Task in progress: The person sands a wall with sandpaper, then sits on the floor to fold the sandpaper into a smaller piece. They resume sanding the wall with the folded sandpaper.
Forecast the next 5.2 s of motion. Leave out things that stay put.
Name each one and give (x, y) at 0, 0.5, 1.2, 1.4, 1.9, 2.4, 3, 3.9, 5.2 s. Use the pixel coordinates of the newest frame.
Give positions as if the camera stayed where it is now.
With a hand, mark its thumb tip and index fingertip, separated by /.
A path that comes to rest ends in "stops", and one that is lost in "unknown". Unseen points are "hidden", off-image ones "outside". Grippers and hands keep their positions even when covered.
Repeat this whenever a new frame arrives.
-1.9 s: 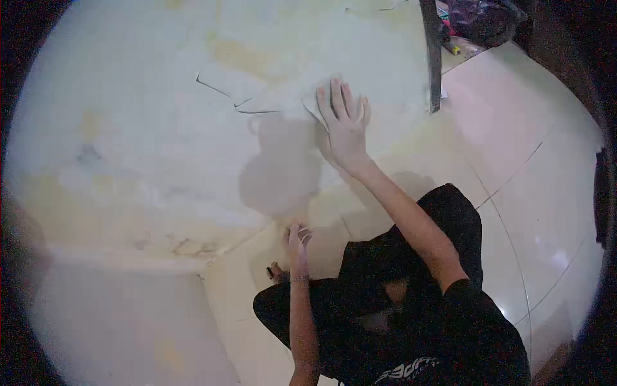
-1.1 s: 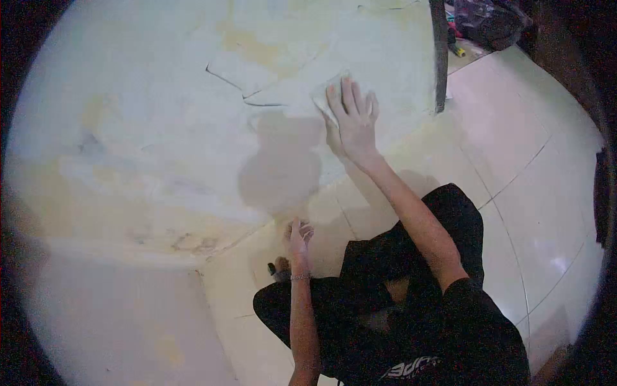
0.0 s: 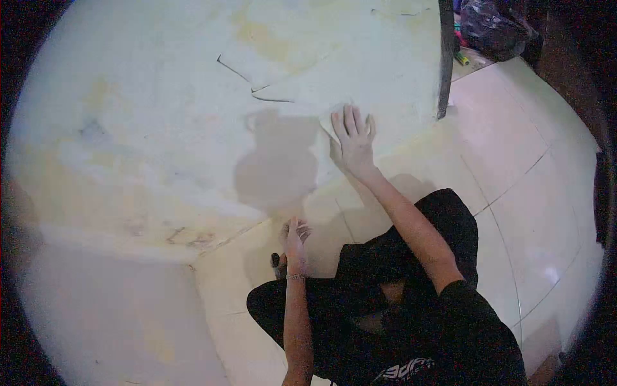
folded sandpaper sheet: (345, 123) (344, 119) (349, 129) (350, 112) (346, 90) (345, 100) (353, 118) (355, 128) (383, 122)
right hand: (333, 134)/(334, 106) (332, 129)/(332, 103) (334, 134)/(339, 107) (330, 128)/(336, 98) (336, 118)/(340, 88) (330, 121)/(337, 92) (338, 129)/(342, 99) (342, 134)/(348, 109) (373, 123)/(391, 106)

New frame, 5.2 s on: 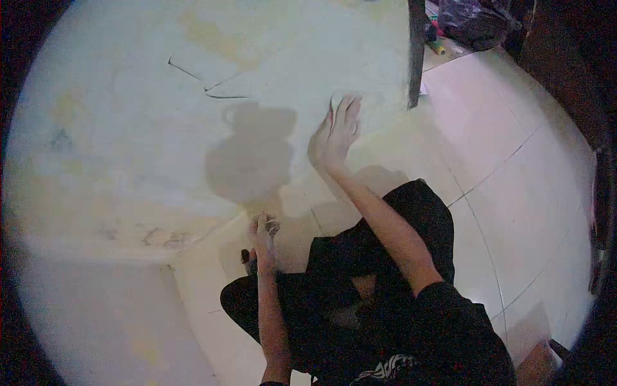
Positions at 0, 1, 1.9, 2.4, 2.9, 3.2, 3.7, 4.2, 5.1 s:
folded sandpaper sheet: (344, 110) (345, 114) (350, 104) (331, 99) (319, 109) (327, 78) (332, 85) (326, 92) (330, 79)
right hand: (332, 111)/(352, 92) (334, 107)/(356, 95) (336, 106)/(358, 88) (320, 106)/(335, 80) (309, 117)/(320, 91) (309, 97)/(327, 67) (316, 102)/(331, 73) (313, 106)/(324, 74) (317, 97)/(326, 67)

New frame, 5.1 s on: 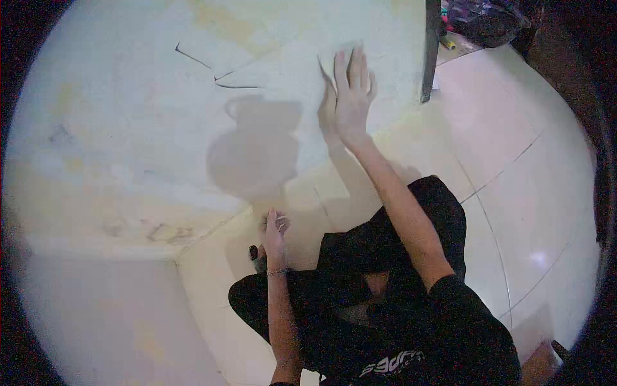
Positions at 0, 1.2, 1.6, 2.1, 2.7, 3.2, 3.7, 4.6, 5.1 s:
folded sandpaper sheet: (343, 68) (342, 80) (327, 112) (269, 193) (167, 196) (170, 194) (195, 187) (181, 185) (196, 187)
left hand: (270, 210)/(277, 213) (271, 209)/(277, 211) (271, 209)/(276, 211) (264, 205)/(271, 195) (178, 190)/(155, 194) (179, 182)/(162, 187) (206, 178)/(183, 182) (198, 179)/(170, 178) (211, 178)/(181, 181)
right hand: (330, 86)/(340, 55) (327, 92)/(341, 63) (313, 127)/(322, 100) (273, 192)/(276, 189) (313, 185)/(318, 190) (306, 190)/(311, 193) (306, 199)/(312, 199) (302, 204)/(306, 203) (299, 206)/(304, 204)

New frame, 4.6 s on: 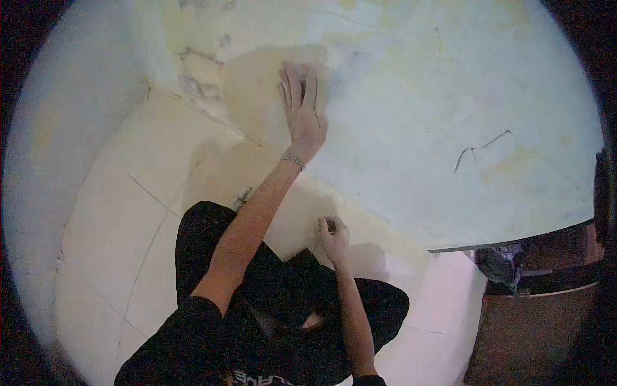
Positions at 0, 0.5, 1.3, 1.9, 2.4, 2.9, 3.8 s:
folded sandpaper sheet: (303, 84) (305, 106) (307, 97) (320, 115) (314, 108) (307, 95) (313, 99)
left hand: (316, 104)/(313, 68) (321, 120)/(309, 85) (326, 116)/(320, 82) (334, 128)/(325, 95) (330, 122)/(323, 91) (324, 115)/(316, 81) (333, 117)/(317, 87)

